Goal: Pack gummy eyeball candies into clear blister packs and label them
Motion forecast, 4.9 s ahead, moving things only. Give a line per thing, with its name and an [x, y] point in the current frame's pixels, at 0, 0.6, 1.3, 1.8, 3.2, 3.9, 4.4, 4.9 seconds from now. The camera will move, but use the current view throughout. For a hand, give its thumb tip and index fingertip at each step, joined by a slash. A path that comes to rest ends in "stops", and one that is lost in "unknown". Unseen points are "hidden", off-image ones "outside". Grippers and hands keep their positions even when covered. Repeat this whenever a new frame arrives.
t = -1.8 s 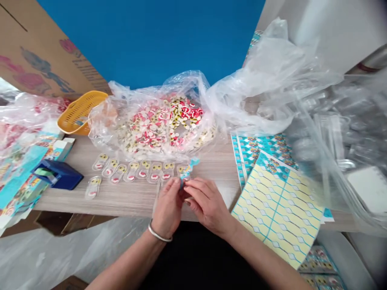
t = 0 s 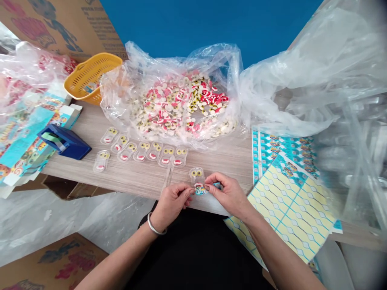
clear blister pack with gummy eyes and mouth: [197, 178] [197, 178] [177, 198] [166, 204] [199, 181] [204, 192] [173, 163] hidden
blue printed sticker label: [200, 190] [197, 180] [173, 199] [161, 206] [195, 179] [202, 192] [177, 166] hidden
left hand: [194, 188]/[193, 197] [191, 177]/[186, 176] [168, 200]/[161, 211] [166, 203]/[166, 207] [200, 183]/[195, 182] [205, 188]/[203, 184] [173, 162]/[175, 165] [156, 90]/[151, 79]
right hand: [206, 185]/[206, 184] [203, 175]/[203, 172] [183, 192]/[184, 190] [172, 199]/[173, 192] [207, 177]/[204, 176] [206, 187]/[203, 185] [189, 175]/[185, 171] [317, 181]/[309, 179]

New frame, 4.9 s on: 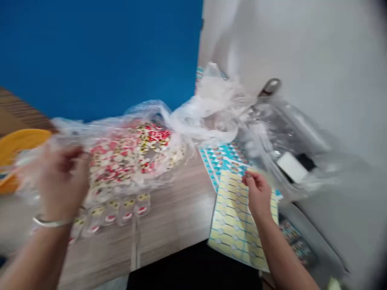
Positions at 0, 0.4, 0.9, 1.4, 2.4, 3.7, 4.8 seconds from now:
clear blister pack with gummy eyes and mouth: [143, 205] [143, 205] [143, 205] [143, 205] [143, 205] [153, 209] [154, 226]
blue printed sticker label: hidden hidden [231, 177] [220, 179] [217, 181] [97, 226] [156, 226]
yellow sticker backing sheet: [241, 216] [246, 219] [246, 221] [246, 221] [239, 222] [247, 208] [247, 208]
left hand: [94, 157]/[89, 147] [226, 179]/[224, 169] [226, 186]/[222, 181] [223, 187]/[217, 185] [215, 192]/[220, 189] [99, 235]/[102, 236] [150, 233]/[152, 236]
right hand: [248, 174]/[246, 173] [252, 191]/[248, 188] [241, 196]/[237, 196] [222, 184]/[217, 183] [224, 177]/[222, 180] [150, 224]/[145, 201] [165, 223]/[167, 199]

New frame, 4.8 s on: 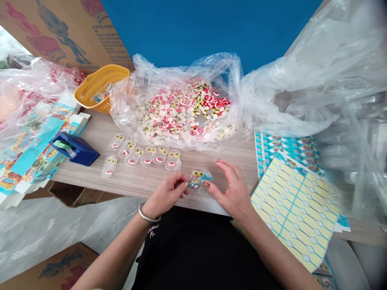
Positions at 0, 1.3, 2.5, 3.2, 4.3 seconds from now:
clear blister pack with gummy eyes and mouth: [195, 180] [195, 183] [171, 198] [199, 184] [205, 180]
blue printed sticker label: [197, 181] [193, 182] [169, 196] [195, 184] [203, 184]
left hand: [192, 184]/[191, 187] [187, 181]/[180, 179] [169, 199]/[168, 198] [202, 188]/[197, 184] [198, 182]/[201, 181]
right hand: [207, 182]/[212, 164] [202, 183]/[200, 176] [183, 197]/[187, 201] [205, 181]/[207, 186] [204, 181]/[201, 185]

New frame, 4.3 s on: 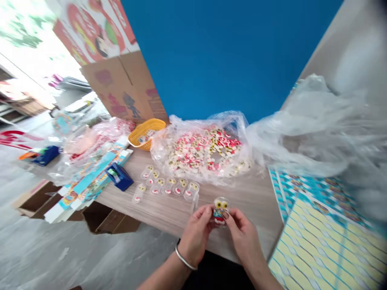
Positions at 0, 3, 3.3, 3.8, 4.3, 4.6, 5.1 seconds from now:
clear blister pack with gummy eyes and mouth: [220, 211] hidden hidden [224, 214] [232, 212] [227, 206] [232, 211]
blue printed sticker label: [219, 214] hidden hidden [223, 214] [230, 213] [227, 206] [230, 214]
left hand: [214, 211]/[217, 211] [137, 139]/[141, 139] [174, 175]/[178, 175] [214, 203]/[222, 196] [232, 217]/[227, 212] [228, 206]/[223, 198] [239, 221]/[232, 208]

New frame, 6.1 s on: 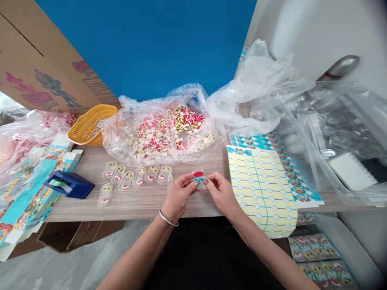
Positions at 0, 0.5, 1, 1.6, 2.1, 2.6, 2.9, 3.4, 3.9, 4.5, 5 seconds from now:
clear blister pack with gummy eyes and mouth: [199, 180] [197, 179] [198, 168] [201, 169] [137, 139] hidden hidden hidden hidden hidden hidden
blue printed sticker label: [199, 180] [198, 179] [197, 170] [201, 171] [138, 141] hidden hidden hidden hidden hidden hidden
blue printed sticker label: hidden hidden hidden hidden hidden hidden [251, 152] [251, 152] [239, 153] [238, 152] [236, 151]
yellow sticker backing sheet: [261, 189] [261, 189] [261, 189] [261, 189] [261, 189] [277, 198] [262, 199] [262, 197] [259, 197] [258, 197] [252, 197]
left hand: [202, 183]/[200, 175] [193, 176]/[195, 170] [196, 171]/[191, 162] [200, 171]/[199, 169] [134, 143]/[132, 139] [196, 148]/[195, 146] [235, 161]/[226, 154] [235, 163]/[230, 160] [234, 164]/[233, 161] [232, 164]/[228, 161] [228, 167]/[233, 164]
right hand: [203, 180]/[205, 184] [203, 181]/[200, 175] [201, 171]/[202, 173] [207, 172]/[204, 173] [221, 167]/[218, 163] [256, 179]/[258, 171] [237, 186]/[236, 178] [236, 160]/[232, 159] [234, 159]/[228, 159] [231, 159]/[228, 159] [236, 152]/[235, 156]

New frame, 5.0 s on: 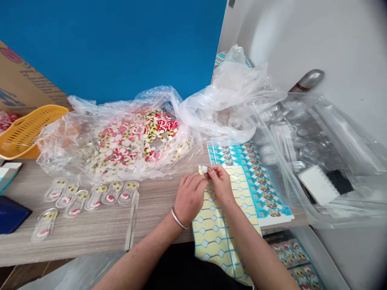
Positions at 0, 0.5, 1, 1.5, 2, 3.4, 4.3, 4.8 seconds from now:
clear blister pack with gummy eyes and mouth: [128, 192] [128, 192] [123, 195] [116, 199] [137, 203] [152, 204] [146, 204] [153, 203]
blue printed sticker label: [204, 172] [165, 180] outside [75, 218] [90, 208] [130, 195] [130, 217] [142, 206]
yellow sticker backing sheet: [225, 219] [233, 207] stops
left hand: [201, 185]/[206, 181] [169, 187]/[181, 188] [48, 228]/[55, 228] [101, 212]/[106, 209] [114, 213]/[120, 213] [141, 204]/[145, 203] [146, 214]/[146, 221] [152, 201]/[149, 193]
right hand: [210, 168]/[209, 171] [183, 197]/[177, 194] [119, 208]/[126, 187] [141, 215]/[142, 192] [144, 217]/[142, 195] [149, 214]/[159, 191] [160, 209]/[160, 202] [163, 204]/[167, 201]

